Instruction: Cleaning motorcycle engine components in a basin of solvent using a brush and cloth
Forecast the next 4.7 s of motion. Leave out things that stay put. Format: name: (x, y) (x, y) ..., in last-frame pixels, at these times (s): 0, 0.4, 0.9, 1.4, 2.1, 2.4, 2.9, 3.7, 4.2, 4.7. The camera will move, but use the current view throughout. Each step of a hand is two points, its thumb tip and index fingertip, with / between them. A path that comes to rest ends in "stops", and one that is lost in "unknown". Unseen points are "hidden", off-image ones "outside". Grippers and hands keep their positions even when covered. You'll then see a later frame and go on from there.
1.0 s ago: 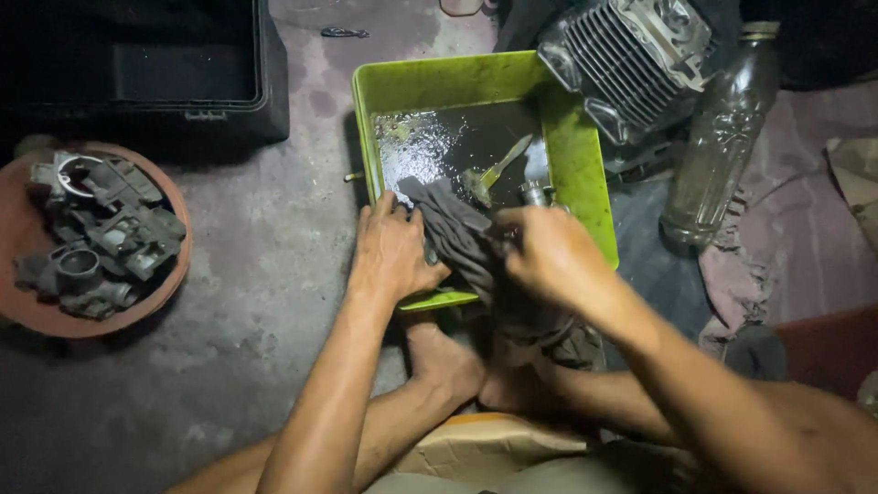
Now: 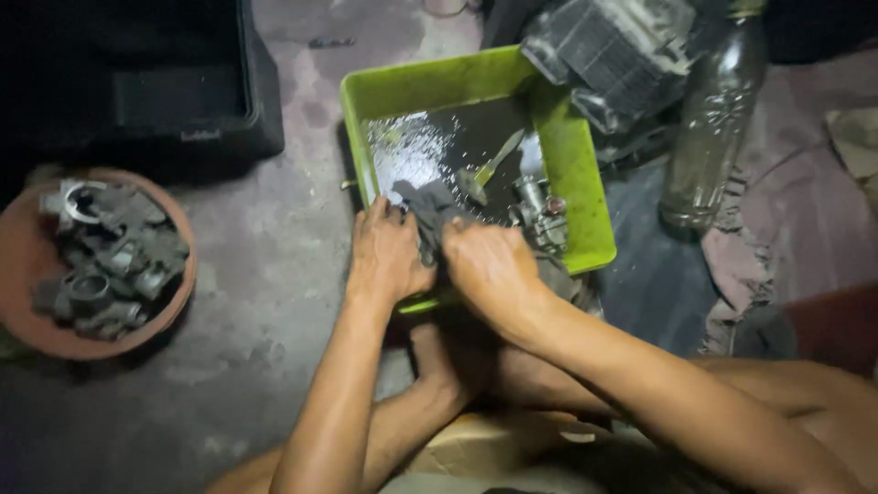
dark gray cloth rag: (442, 224) (441, 222) (431, 240) (515, 258) (505, 280) (499, 276) (493, 291) (461, 293) stops
thin metal pick tool: hidden hidden hidden hidden (500, 275) (500, 297) (506, 316) (488, 249) (468, 224) (465, 218)
left hand: (438, 260)/(411, 223) (441, 265)/(409, 221) (417, 252)/(413, 227) (416, 247)/(409, 225) (459, 289)/(466, 210) (466, 295)/(469, 273) (458, 239)/(395, 189) (456, 250)/(403, 206) (446, 255)/(408, 202) (446, 251)/(411, 203)
right hand: (458, 240)/(454, 241) (467, 243)/(469, 249) (439, 220)/(439, 238) (444, 225)/(441, 241) (508, 295)/(503, 282) (513, 309)/(505, 300) (527, 320)/(513, 308) (498, 265)/(484, 249) (482, 260)/(486, 236) (481, 243)/(483, 221)

